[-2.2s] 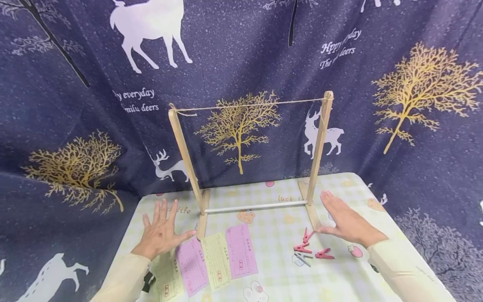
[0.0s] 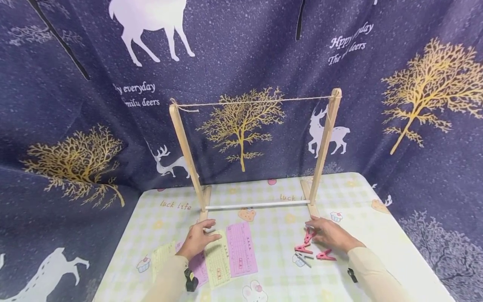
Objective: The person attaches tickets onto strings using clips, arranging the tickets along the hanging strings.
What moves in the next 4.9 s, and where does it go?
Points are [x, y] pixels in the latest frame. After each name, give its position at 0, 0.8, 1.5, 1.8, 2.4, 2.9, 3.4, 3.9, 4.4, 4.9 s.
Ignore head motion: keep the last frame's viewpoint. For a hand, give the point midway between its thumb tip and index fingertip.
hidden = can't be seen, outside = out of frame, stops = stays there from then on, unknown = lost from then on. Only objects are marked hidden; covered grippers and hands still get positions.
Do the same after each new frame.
pink paper ticket: [241, 249] [241, 249] [241, 249] [241, 249] [241, 249] [240, 247] [239, 235] [229, 208] [228, 190] [222, 176]
red clothespin: [308, 237] [306, 236] [304, 226] [303, 224] [301, 223] [302, 217] [306, 201] [300, 182] [296, 167] [288, 149]
left hand: [217, 229] [227, 230] [230, 230] [231, 230] [231, 232] [232, 223] [230, 212] [218, 194] [214, 175] [207, 159]
right hand: [309, 233] [308, 234] [304, 227] [304, 225] [300, 220] [301, 215] [304, 201] [297, 182] [294, 165] [286, 145]

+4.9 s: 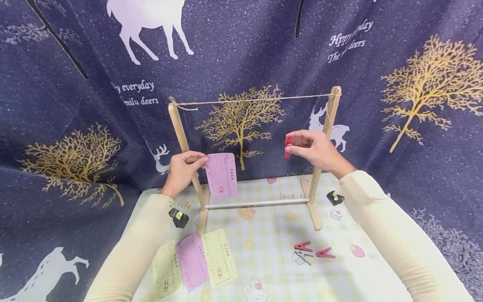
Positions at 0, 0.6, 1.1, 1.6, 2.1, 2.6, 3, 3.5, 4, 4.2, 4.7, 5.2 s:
pink paper ticket: [222, 174] [216, 158] [208, 148] [205, 140] [204, 134] [197, 129] stops
red clothespin: [288, 147] [274, 129] [257, 115] [242, 106] [221, 98] [211, 94] [205, 91] [198, 94] [196, 101] stops
left hand: [206, 158] [199, 138] [188, 126] [184, 117] [181, 109] [177, 106] [179, 106] [178, 106] [179, 107] [179, 107] [175, 112] [182, 122]
right hand: [286, 144] [272, 125] [254, 111] [236, 101] [216, 92] [206, 86] [199, 83] [191, 87] [191, 95] [191, 94] [192, 92] [211, 95]

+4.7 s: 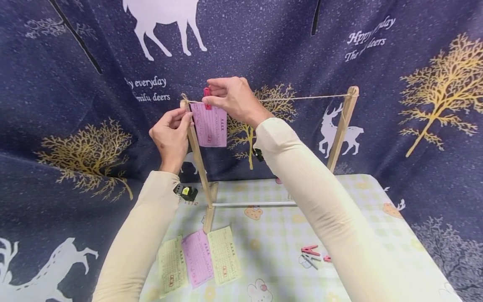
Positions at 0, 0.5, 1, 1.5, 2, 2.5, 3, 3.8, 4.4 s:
left hand: [186, 109] [193, 119] [205, 136] [214, 159] [216, 171] [213, 192] [204, 210] [187, 228] [186, 237]
right hand: [204, 89] [223, 93] [259, 129] [288, 162] [302, 177] [312, 194] [321, 213] [325, 231] [324, 241]

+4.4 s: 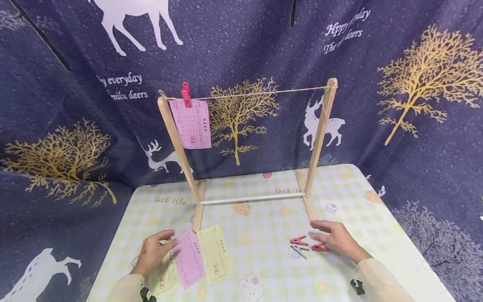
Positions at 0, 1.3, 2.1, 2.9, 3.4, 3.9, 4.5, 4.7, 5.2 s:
yellow paper ticket: [214, 253] [214, 253] [217, 253] [213, 259] [213, 261] [213, 261] [221, 255] [222, 253] [224, 247]
red clothespin: [299, 241] [299, 241] [298, 239] [297, 238] [296, 235] [296, 234] [295, 221] [295, 219] [301, 212]
left hand: [174, 237] [197, 236] [199, 239] [205, 238] [206, 238] [206, 240] [211, 234] [212, 231] [213, 226]
right hand: [311, 230] [305, 238] [302, 237] [302, 238] [302, 236] [300, 233] [297, 220] [297, 218] [299, 211]

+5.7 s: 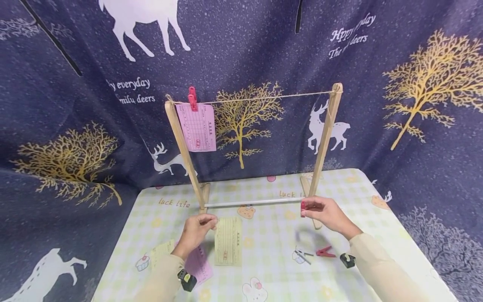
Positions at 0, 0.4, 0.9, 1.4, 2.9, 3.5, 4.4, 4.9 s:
yellow paper ticket: [228, 242] [227, 224] [226, 211] [226, 195] [232, 140] [232, 131] stops
red clothespin: [303, 208] [301, 199] [301, 187] [297, 168] [267, 107] [249, 89] [230, 91] [230, 95]
left hand: [216, 221] [213, 207] [212, 195] [211, 177] [213, 118] [211, 107] stops
right hand: [302, 209] [300, 198] [300, 186] [296, 167] [266, 103] [247, 85] [226, 86] [226, 91]

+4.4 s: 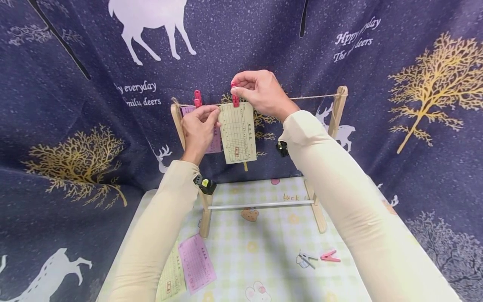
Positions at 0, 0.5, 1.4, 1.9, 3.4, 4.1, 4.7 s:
left hand: [217, 107] [217, 108] [217, 108] [213, 118] [199, 198] [197, 221] [183, 232]
right hand: [231, 89] [231, 94] [233, 95] [251, 102] [313, 199] [319, 225] [327, 243]

